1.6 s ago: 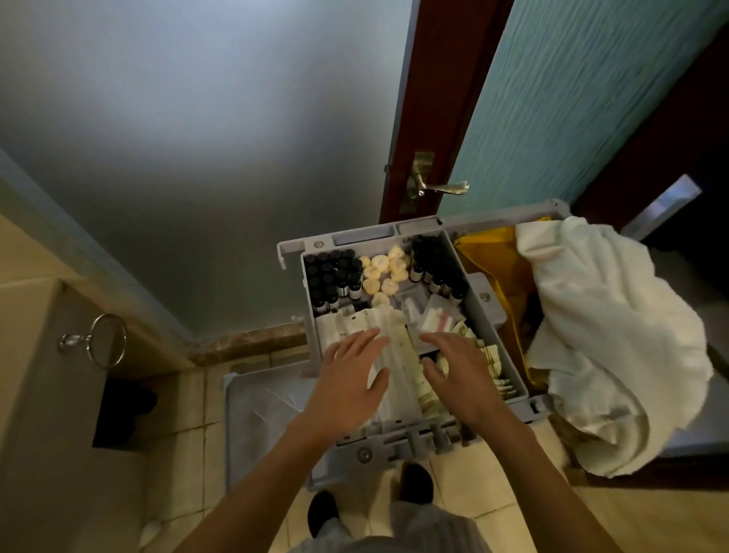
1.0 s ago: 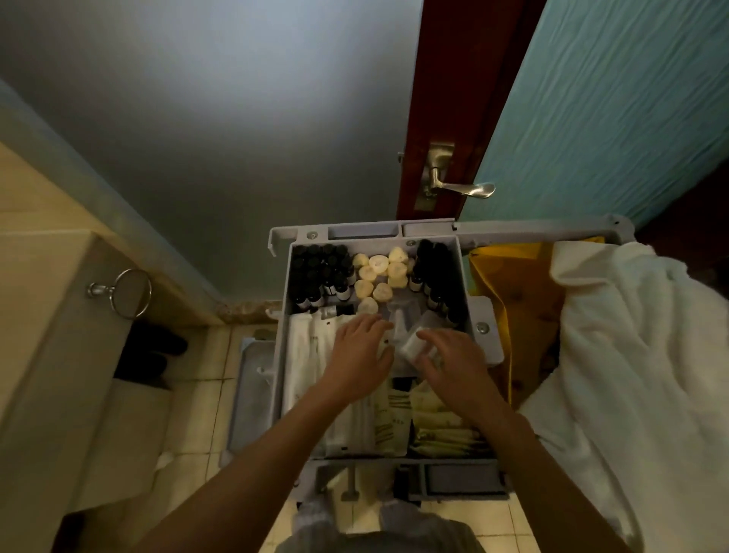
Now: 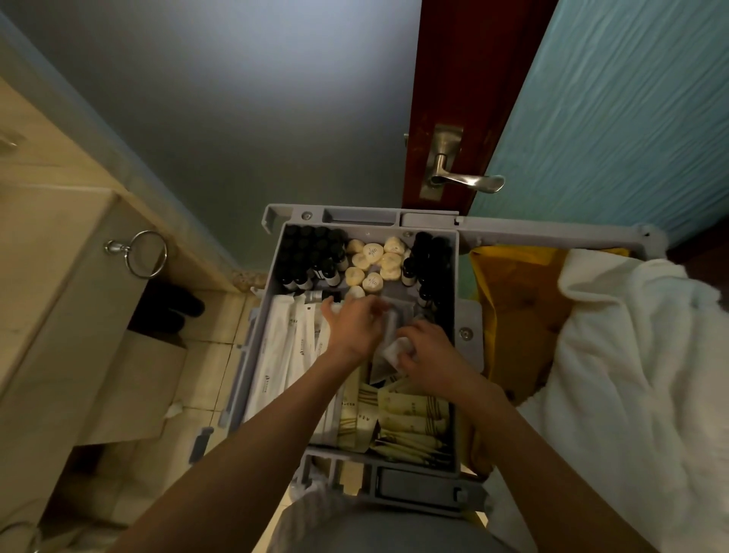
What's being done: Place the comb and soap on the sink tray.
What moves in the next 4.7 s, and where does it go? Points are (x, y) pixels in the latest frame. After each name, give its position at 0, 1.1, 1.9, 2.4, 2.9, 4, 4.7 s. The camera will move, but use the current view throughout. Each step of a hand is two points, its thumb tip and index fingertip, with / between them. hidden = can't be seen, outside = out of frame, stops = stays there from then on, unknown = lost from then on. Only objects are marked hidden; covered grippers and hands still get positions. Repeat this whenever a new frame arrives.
razor in a translucent packet: (390, 326) (351, 346) (254, 351) (103, 417) (2, 435) outside outside
pale yellow shower cap packet: (410, 402) (400, 392) (332, 356) (188, 357) (82, 367) outside outside
left hand: (377, 311)/(389, 309) (329, 328)/(341, 323) (228, 352)/(231, 351) (48, 405)/(48, 402) outside outside outside
right hand: (402, 349)/(397, 334) (408, 400)/(394, 379) (320, 362)/(306, 348) (145, 370)/(137, 359) (22, 382)/(3, 368) outside outside

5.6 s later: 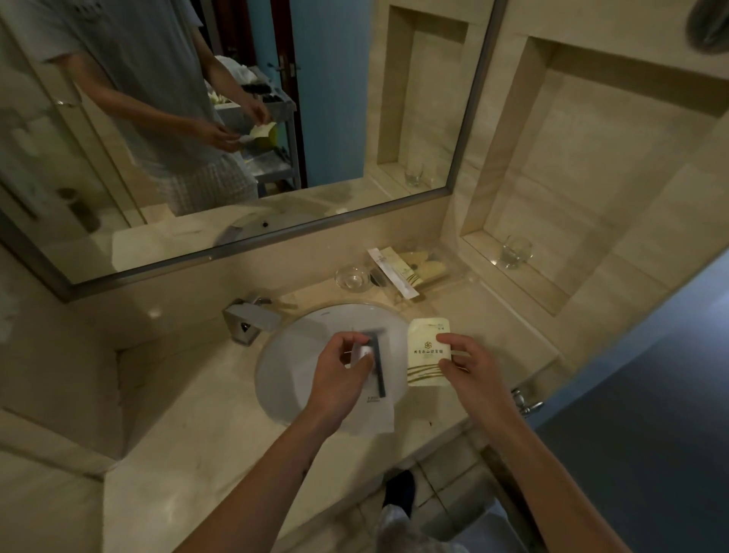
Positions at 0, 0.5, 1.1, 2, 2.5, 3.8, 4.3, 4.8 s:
razor in a translucent packet: (372, 382) (396, 307) (402, 273) (394, 263) (398, 262) (429, 255) stops
pale yellow shower cap packet: (429, 351) (435, 292) (423, 263) (405, 261) (404, 257) stops
left hand: (369, 349)/(368, 341) (394, 282)/(393, 276) (399, 247)/(394, 246) (391, 239)/(384, 238) (394, 239)/(388, 236) (408, 240)/(407, 234) (407, 244)/(404, 239) (413, 265)/(408, 257)
right hand: (442, 362)/(437, 339) (450, 283)/(443, 269) (436, 248)/(429, 239) (415, 247)/(408, 239) (414, 241)/(411, 234) (423, 241)/(427, 232) (428, 238)/(430, 235) (437, 258)/(434, 253)

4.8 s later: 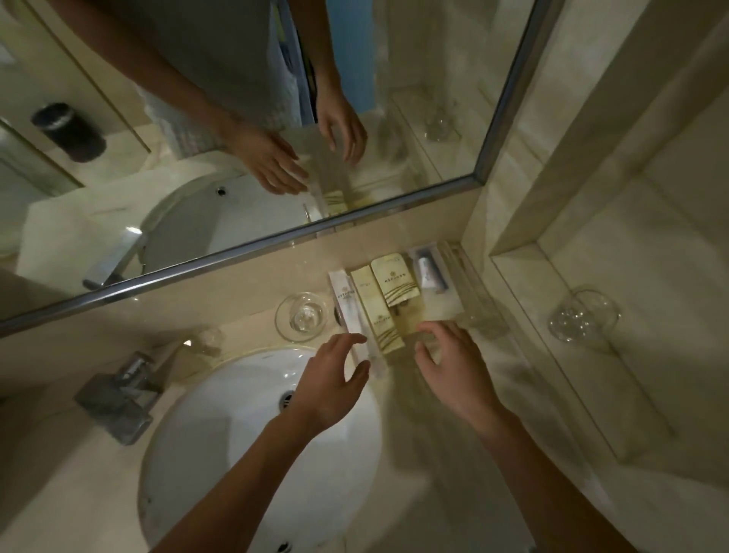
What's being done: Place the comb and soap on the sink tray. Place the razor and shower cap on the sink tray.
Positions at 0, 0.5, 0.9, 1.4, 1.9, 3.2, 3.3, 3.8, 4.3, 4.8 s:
left hand: (367, 359)/(366, 335) (262, 501)/(271, 459) outside outside outside unknown
right hand: (417, 345)/(416, 327) (332, 510)/(344, 472) outside outside outside unknown

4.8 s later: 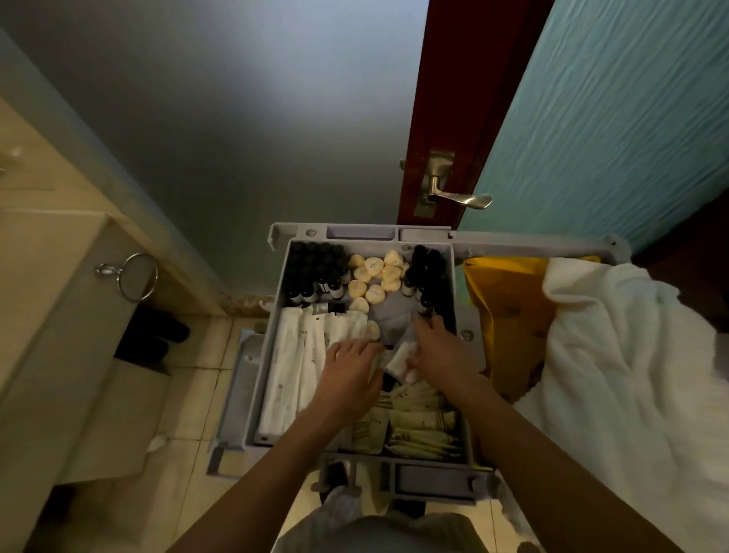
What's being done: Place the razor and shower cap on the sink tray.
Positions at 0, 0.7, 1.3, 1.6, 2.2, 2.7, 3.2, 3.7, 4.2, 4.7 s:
clear vanity kit packet with pink nail file: (402, 355) (392, 371) (374, 323) (355, 300) (346, 301) (340, 299) (353, 313) (317, 371) (147, 452) outside
small round wrapped soap: (391, 274) (391, 274) (391, 274) (389, 275) (385, 277) (378, 271) (389, 296) (366, 340) (220, 408) (38, 477)
left hand: (380, 367)/(384, 344) (382, 378)/(375, 354) (362, 320)/(360, 321) (343, 296)/(339, 304) (339, 296)/(337, 297) (334, 293)/(330, 293) (345, 311)/(341, 307) (309, 369)/(304, 360) (127, 459)/(125, 447) outside
right hand: (414, 353)/(415, 317) (419, 342)/(409, 332) (385, 292)/(376, 289) (380, 272)/(372, 268) (384, 276)/(377, 266) (374, 277)/(367, 266) (389, 301)/(379, 294) (364, 351)/(355, 333) (197, 436)/(187, 397) (6, 524)/outside

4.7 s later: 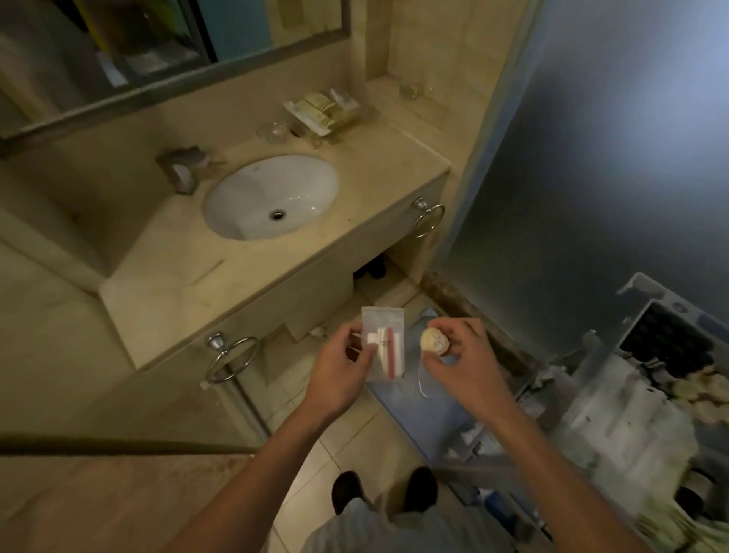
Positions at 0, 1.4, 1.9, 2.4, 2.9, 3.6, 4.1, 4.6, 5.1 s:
clear vanity kit packet with pink nail file: (384, 344) (249, 214) (237, 194) (248, 151) (258, 138) (255, 139) (256, 138) (270, 122) (309, 108)
small round wrapped soap: (434, 341) (279, 201) (266, 169) (275, 127) (277, 119) (271, 129) stops
left hand: (376, 342)/(375, 331) (237, 212)/(234, 205) (224, 194)/(222, 188) (238, 147)/(235, 147) (249, 134)/(246, 134) (246, 134)/(244, 135) (249, 133)/(246, 134) (263, 118)/(261, 118) (301, 107)/(299, 104)
right hand: (423, 359)/(427, 330) (275, 211)/(267, 192) (260, 178)/(252, 158) (272, 133)/(262, 116) (275, 123)/(265, 111) (272, 130)/(261, 121) (273, 131)/(263, 122) (282, 106)/(276, 102) (319, 106)/(314, 96)

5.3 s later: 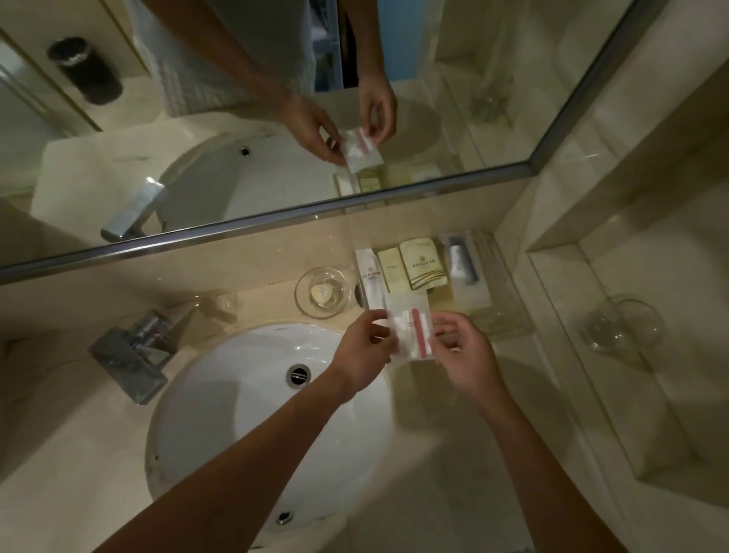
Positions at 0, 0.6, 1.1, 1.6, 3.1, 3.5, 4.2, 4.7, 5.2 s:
clear vanity kit packet with pink nail file: (411, 327) (443, 321) (440, 315) (439, 308) (437, 311) (437, 311) (437, 311) (437, 311) hidden
left hand: (395, 338)/(391, 316) (431, 329)/(426, 313) (430, 322)/(430, 308) (428, 315)/(421, 300) (335, 427)/(343, 400) outside outside unknown
right hand: (429, 341)/(431, 317) (463, 324)/(463, 306) (459, 313)/(458, 296) (459, 303)/(457, 288) (387, 433)/(390, 410) outside outside unknown

